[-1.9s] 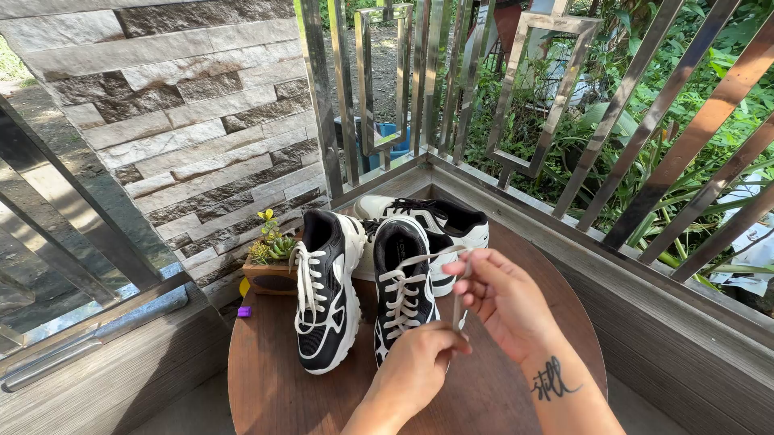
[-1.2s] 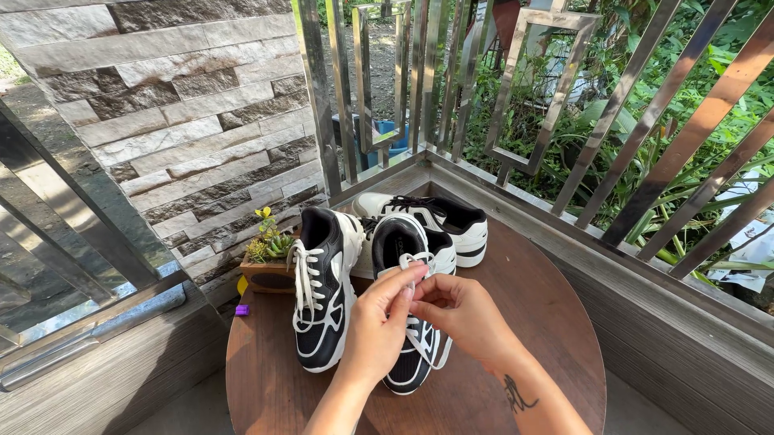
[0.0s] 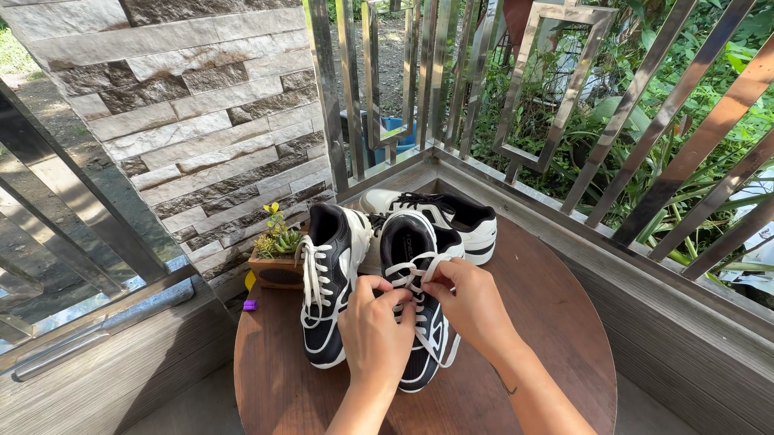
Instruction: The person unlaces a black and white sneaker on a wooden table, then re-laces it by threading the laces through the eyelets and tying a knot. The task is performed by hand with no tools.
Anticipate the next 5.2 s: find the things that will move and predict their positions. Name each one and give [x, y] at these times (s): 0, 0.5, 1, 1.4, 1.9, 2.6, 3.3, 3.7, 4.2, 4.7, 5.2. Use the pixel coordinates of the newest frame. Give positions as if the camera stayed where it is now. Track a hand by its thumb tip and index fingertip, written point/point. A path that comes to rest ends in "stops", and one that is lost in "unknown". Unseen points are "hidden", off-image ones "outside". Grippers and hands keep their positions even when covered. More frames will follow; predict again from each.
white shoelace: [417, 286] [413, 283] [414, 297] [418, 296] [416, 289] [417, 288] [415, 292] [415, 315] [419, 299] [419, 299] [413, 294]
left hand: [412, 305]/[407, 295] [418, 299]/[407, 293] [421, 352]/[415, 353] [407, 322]/[405, 316] [414, 318]/[408, 310] [414, 317]/[408, 311] [413, 315]/[408, 308] [419, 427]/[415, 418] [415, 329]/[410, 324] [413, 329]/[413, 329] [401, 325]/[406, 330]
right hand: [428, 285]/[430, 281] [419, 287]/[424, 291] [427, 326]/[427, 318] [430, 296]/[431, 291] [443, 292]/[438, 282] [437, 295]/[444, 283] [428, 304]/[443, 296] [429, 384]/[428, 381] [440, 313]/[444, 302] [431, 319]/[434, 303] [428, 316]/[433, 303]

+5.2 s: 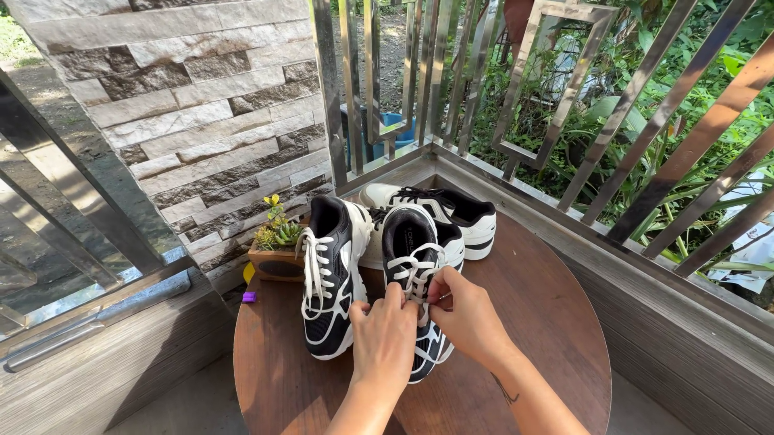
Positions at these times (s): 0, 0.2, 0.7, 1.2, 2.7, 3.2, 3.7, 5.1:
white shoelace: [417, 286] [418, 286] [415, 289] [418, 289] [419, 291] [420, 291] [415, 295] [411, 307]
left hand: [404, 317]/[409, 321] [404, 320]/[411, 325] [395, 327]/[405, 318] [408, 326]/[407, 320] [406, 323]/[406, 319] [411, 325]/[406, 320] [414, 331]/[410, 331] [407, 359]/[396, 345]
right hand: [432, 309]/[437, 295] [432, 306]/[439, 296] [429, 306]/[438, 297] [427, 306]/[437, 294] [428, 312]/[435, 302] [438, 313]/[435, 306] [431, 323]/[438, 306] [428, 334]/[440, 335]

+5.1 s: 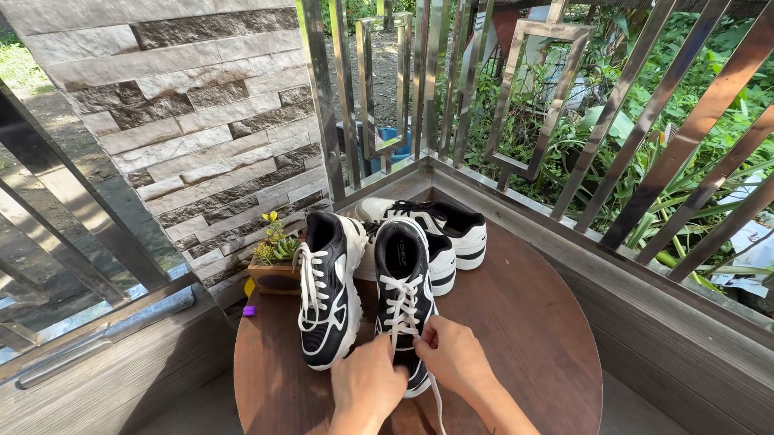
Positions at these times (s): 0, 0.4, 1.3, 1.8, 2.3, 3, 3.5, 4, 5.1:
white shoelace: [402, 318] [404, 320] [412, 326] [407, 326] [411, 325] [409, 334] [405, 326] stops
left hand: [398, 369]/[388, 355] [391, 351]/[387, 356] [409, 366]/[402, 364] [377, 323]/[379, 307] [395, 332]/[403, 353] [373, 324]/[376, 320] [377, 310]/[374, 305] [379, 319]/[373, 312] [404, 350]/[397, 342]
right hand: [418, 344]/[430, 345] [429, 331]/[430, 337] [439, 316]/[442, 313] [394, 368]/[389, 367] [431, 302]/[419, 307] [439, 347]/[441, 349] [396, 363]/[413, 351] [424, 334]/[423, 328] [423, 338]/[423, 333]

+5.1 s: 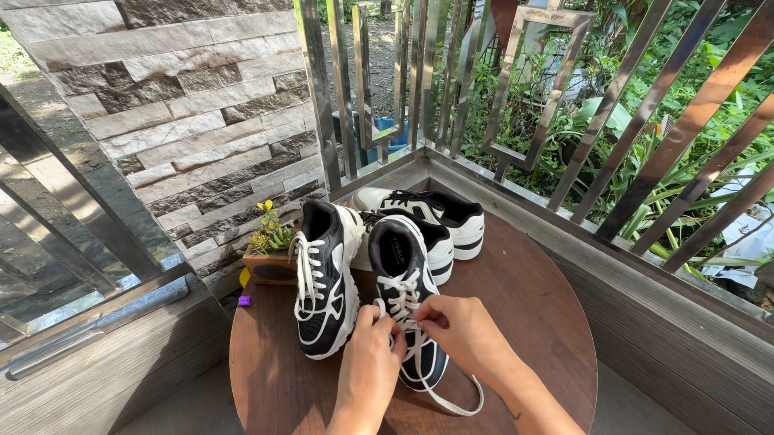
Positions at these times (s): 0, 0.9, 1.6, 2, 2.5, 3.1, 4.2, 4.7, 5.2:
left hand: [403, 338]/[395, 330] [394, 340]/[391, 321] [411, 345]/[401, 339] [419, 388]/[413, 385] outside/[448, 434] [398, 298]/[392, 269] [396, 371]/[386, 368] [394, 347]/[407, 338] [407, 333]/[405, 321]
right hand: [423, 326]/[422, 321] [421, 325]/[407, 315] [421, 327]/[415, 330] [433, 314]/[428, 309] [418, 378]/[432, 386] [420, 346]/[435, 350] [420, 387]/[425, 381] [425, 332]/[428, 341] [404, 320]/[411, 333]

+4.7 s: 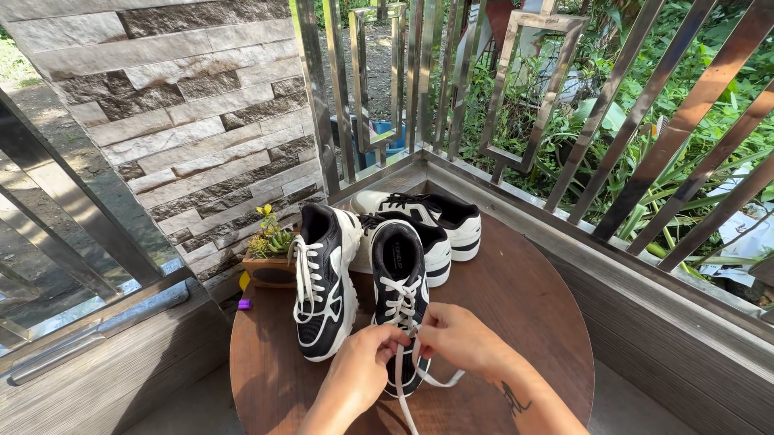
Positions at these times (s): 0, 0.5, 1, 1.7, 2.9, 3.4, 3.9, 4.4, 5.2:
white shoelace: [403, 326] [410, 325] [412, 326] [410, 321] [402, 324] [401, 326] [388, 322] [404, 322] [415, 324]
left hand: [392, 348]/[405, 340] [405, 335]/[402, 323] [406, 331]/[396, 320] [403, 332]/[405, 321] [392, 313]/[398, 338] [371, 341]/[379, 334] [377, 339]/[377, 341] [377, 332]/[370, 345] [412, 337]/[409, 332]
right hand: [422, 334]/[426, 342] [402, 322]/[408, 334] [398, 322]/[396, 324] [405, 338]/[409, 322] [412, 343]/[425, 336] [426, 333]/[439, 334] [425, 307]/[424, 310] [425, 321]/[431, 343] [416, 318]/[404, 320]

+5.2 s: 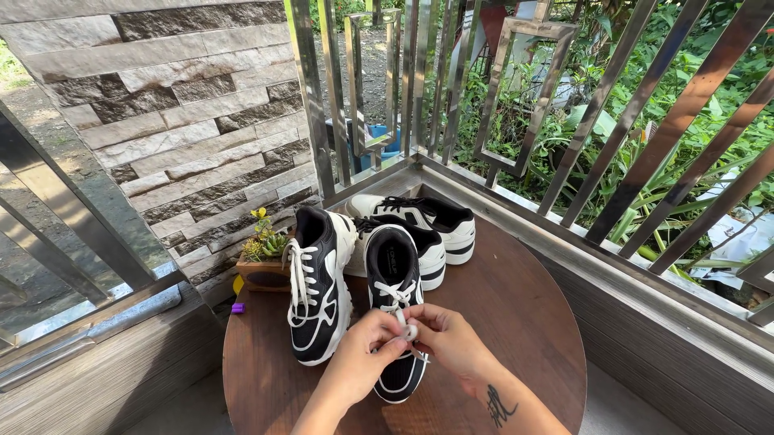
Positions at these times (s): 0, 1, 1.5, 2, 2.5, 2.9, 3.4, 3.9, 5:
black and white sneaker: [395, 313] [395, 313] [395, 313] [395, 313] [401, 317] [437, 273] [464, 269] [458, 271] [442, 278]
black and white sneaker: [319, 285] [319, 285] [319, 285] [319, 285] [319, 285] [319, 285] [319, 285] [315, 280] [341, 290]
white shoelace: [402, 323] [397, 324] [391, 325] [465, 277] stops
left hand: [405, 339]/[402, 334] [400, 330]/[393, 332] [402, 329]/[408, 344] [351, 329]/[346, 312] [402, 392]/[362, 342] [431, 358]/[409, 303] [411, 331]/[396, 288] [340, 334]/[275, 313] [373, 337]/[308, 314]
right hand: [409, 320]/[397, 321] [407, 335]/[424, 327] [406, 348]/[420, 349] [465, 346]/[462, 332] [422, 373]/[434, 333] [457, 322]/[471, 290] [480, 327]/[480, 288] [429, 316]/[485, 280] [456, 316]/[508, 268]

